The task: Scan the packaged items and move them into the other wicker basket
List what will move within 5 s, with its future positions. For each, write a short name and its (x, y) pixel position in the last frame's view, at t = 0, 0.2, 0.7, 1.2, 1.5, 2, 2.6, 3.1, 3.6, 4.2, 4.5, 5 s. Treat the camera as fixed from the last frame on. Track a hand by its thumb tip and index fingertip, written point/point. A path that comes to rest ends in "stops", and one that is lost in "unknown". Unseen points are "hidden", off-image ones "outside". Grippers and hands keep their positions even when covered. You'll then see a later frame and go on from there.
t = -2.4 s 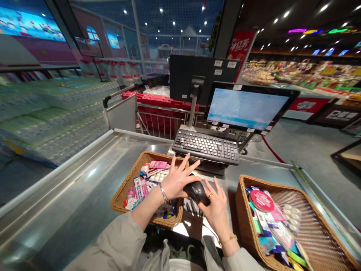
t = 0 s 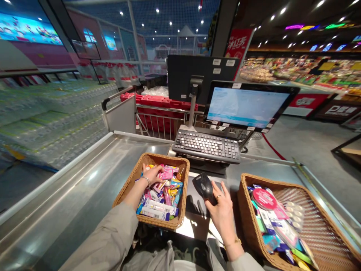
black handheld barcode scanner: (204, 187) (206, 188) (210, 187) (211, 187) (210, 188) (209, 188) (209, 187) (209, 187) (233, 192) (271, 207) (297, 221) (344, 250)
flat bright pink candy packet: (166, 172) (167, 173) (177, 172) (186, 175) (189, 174) (192, 172) (191, 171) (192, 171) (218, 172) (252, 184) (264, 194) (305, 217)
left hand: (164, 181)/(163, 173) (163, 181)/(163, 169) (171, 177)/(169, 165) (179, 179)/(178, 165) (181, 179)/(181, 164) (184, 178)/(184, 163) (186, 177)/(185, 163) (186, 177)/(186, 163) (206, 179)/(208, 164) (235, 189)/(240, 173) (246, 195)/(255, 181) (284, 212)/(302, 193)
right hand: (208, 198)/(206, 186) (211, 198)/(209, 186) (216, 198)/(215, 189) (216, 200)/(216, 193) (217, 200)/(215, 192) (218, 201)/(214, 192) (217, 201)/(213, 191) (217, 201)/(214, 192) (238, 207)/(237, 196) (271, 220)/(274, 213) (293, 234)/(301, 228) (333, 257)/(347, 256)

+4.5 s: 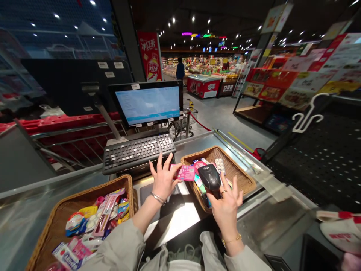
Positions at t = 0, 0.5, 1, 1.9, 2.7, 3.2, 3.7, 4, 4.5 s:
black handheld barcode scanner: (209, 178) (230, 179) (194, 172) (146, 187) (138, 190) (142, 189) (149, 186) (155, 185) (159, 188)
flat bright pink candy packet: (186, 172) (208, 173) (211, 182) (218, 199) stops
long pale pink Dove chocolate pack: (107, 214) (107, 214) (107, 214) (107, 214) (106, 211) (104, 210) (116, 195) (129, 187) (141, 181)
left hand: (180, 180)/(181, 165) (204, 175)/(206, 157) (164, 181)/(162, 165) (105, 220)/(94, 207) (109, 221)/(99, 222) (98, 224)/(94, 220) (109, 206)/(107, 198) (121, 196)/(120, 186) (134, 188)/(133, 178)
right hand: (209, 189)/(213, 181) (226, 189)/(232, 182) (193, 183)/(196, 176) (148, 196)/(150, 191) (139, 197)/(142, 192) (144, 197)/(146, 192) (152, 195)/(153, 190) (158, 194)/(159, 188) (166, 197)/(164, 189)

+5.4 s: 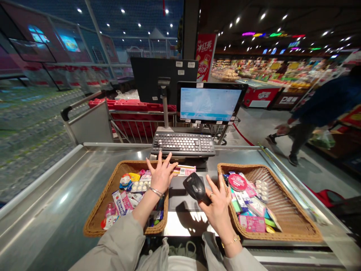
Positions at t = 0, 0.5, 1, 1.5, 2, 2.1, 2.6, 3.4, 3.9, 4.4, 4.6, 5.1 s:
black handheld barcode scanner: (195, 187) (194, 186) (207, 183) (225, 187) (254, 192) (261, 194) (282, 203) (264, 190) (226, 178) (191, 178) (182, 180) (177, 183)
long pale pink Dove chocolate pack: (183, 170) (183, 170) (194, 172) (206, 173) (225, 183) (228, 186) (247, 199) hidden hidden (244, 214) stops
right hand: (203, 197)/(199, 189) (203, 198)/(198, 189) (209, 196)/(210, 187) (226, 199)/(228, 191) (249, 202)/(255, 196) (255, 203)/(261, 198) (272, 210)/(276, 214) (257, 198)/(261, 198) (223, 188)/(226, 186) (190, 187)/(192, 183) (181, 190)/(184, 189) (176, 192)/(178, 189)

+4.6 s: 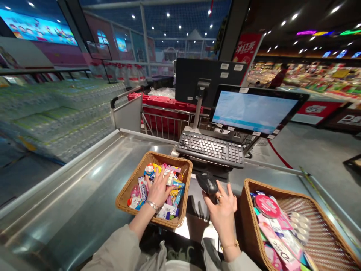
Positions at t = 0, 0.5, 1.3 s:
left hand: (172, 185)/(170, 173) (160, 185)/(161, 174) (161, 177)/(162, 179)

